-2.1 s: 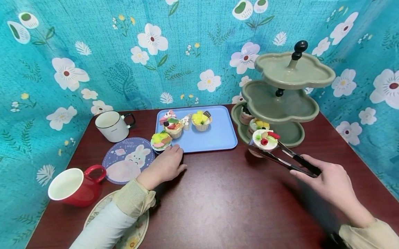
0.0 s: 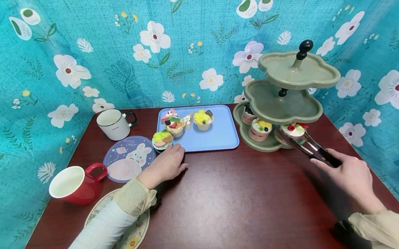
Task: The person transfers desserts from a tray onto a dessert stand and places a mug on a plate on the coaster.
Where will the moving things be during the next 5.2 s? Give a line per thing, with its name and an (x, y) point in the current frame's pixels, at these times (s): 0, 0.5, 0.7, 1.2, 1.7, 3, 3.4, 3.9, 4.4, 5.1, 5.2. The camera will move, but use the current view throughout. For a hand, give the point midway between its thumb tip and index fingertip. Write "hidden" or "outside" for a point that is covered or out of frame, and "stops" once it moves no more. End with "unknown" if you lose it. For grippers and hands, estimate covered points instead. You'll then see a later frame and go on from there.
metal tongs with black handles: (310, 148) (309, 143) (307, 143) (305, 143) (305, 143) (326, 158) (331, 171) (284, 167) (240, 141) (221, 132) (220, 132)
right hand: (322, 155) (320, 151) (317, 150) (315, 150) (315, 150) (346, 170) (346, 181) (299, 176) (256, 150) (236, 142) (234, 141)

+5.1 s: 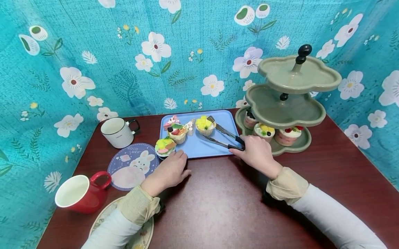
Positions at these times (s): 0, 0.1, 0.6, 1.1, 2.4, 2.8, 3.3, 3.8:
metal tongs with black handles: (223, 137) (222, 137) (218, 133) (220, 134) (243, 119) (254, 114) (268, 108) (275, 106)
beige cupcake with yellow fruit: (205, 125) (205, 125) (205, 125) (205, 125) (226, 107) (236, 100) (251, 94) (257, 91)
right hand: (238, 147) (236, 146) (230, 140) (231, 138) (258, 126) (268, 121) (282, 115) (290, 113)

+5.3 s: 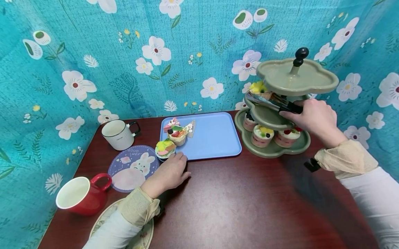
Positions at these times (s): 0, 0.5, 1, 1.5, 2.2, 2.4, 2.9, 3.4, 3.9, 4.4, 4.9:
metal tongs with black handles: (275, 102) (276, 103) (278, 106) (283, 110) (295, 113) (300, 117) (301, 129) (261, 138) (219, 138) (203, 138) (201, 138)
right hand: (291, 108) (292, 109) (295, 117) (300, 120) (313, 123) (320, 126) (323, 138) (277, 145) (235, 143) (220, 145) (216, 142)

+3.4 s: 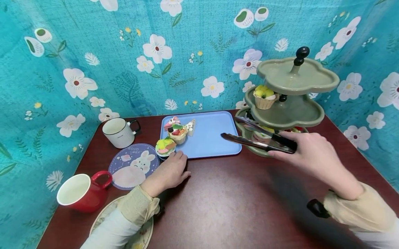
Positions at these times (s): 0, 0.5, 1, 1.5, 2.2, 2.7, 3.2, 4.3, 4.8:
metal tongs with black handles: (261, 137) (219, 137) (203, 137) (201, 136) (195, 133) (194, 134) (195, 134) (223, 121) (253, 118)
beige cupcake with berries and leaf: (178, 134) (178, 134) (178, 134) (178, 134) (178, 134) (178, 133) (178, 133) (197, 117) (222, 112)
right hand: (277, 144) (235, 142) (220, 143) (216, 141) (209, 135) (209, 138) (210, 138) (238, 124) (270, 124)

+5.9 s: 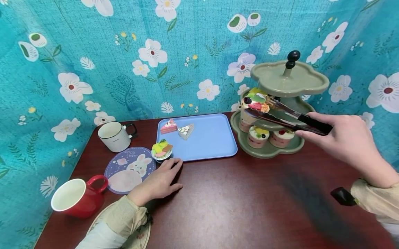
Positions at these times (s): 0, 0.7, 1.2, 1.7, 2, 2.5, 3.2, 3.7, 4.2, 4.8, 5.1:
metal tongs with black handles: (291, 118) (299, 118) (308, 119) (311, 119) (312, 119) (312, 119) (321, 120) (334, 123) (317, 137) (223, 143) (199, 144)
beige cupcake with berries and leaf: (255, 109) (264, 109) (273, 108) (276, 109) stops
right hand: (308, 124) (318, 124) (325, 124) (328, 124) (330, 125) (331, 126) (342, 127) (352, 132) (332, 144) (239, 148) (214, 147)

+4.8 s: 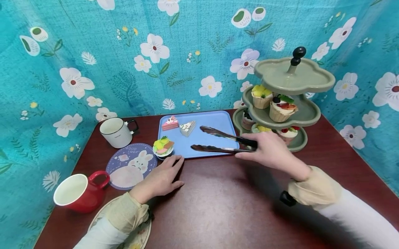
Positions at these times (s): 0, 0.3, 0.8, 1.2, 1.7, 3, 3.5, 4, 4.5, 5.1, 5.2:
metal tongs with black handles: (225, 141) (201, 142) (188, 144) (182, 146) (183, 145) (202, 138) (214, 136) (226, 132) (235, 131) (265, 127) (270, 127)
dark cupcake with yellow-green topping and wafer: (163, 148) (163, 148) (163, 148) (163, 147) (165, 145) (183, 136) (193, 133) (204, 129) (211, 127) (236, 120) (241, 120)
left hand: (187, 170) (187, 170) (187, 170) (188, 170) (188, 170) (188, 168) (187, 168) (176, 163) (165, 155) stops
right hand: (241, 146) (216, 145) (202, 146) (195, 147) (196, 145) (214, 139) (228, 136) (240, 133) (250, 132) (282, 130) (287, 130)

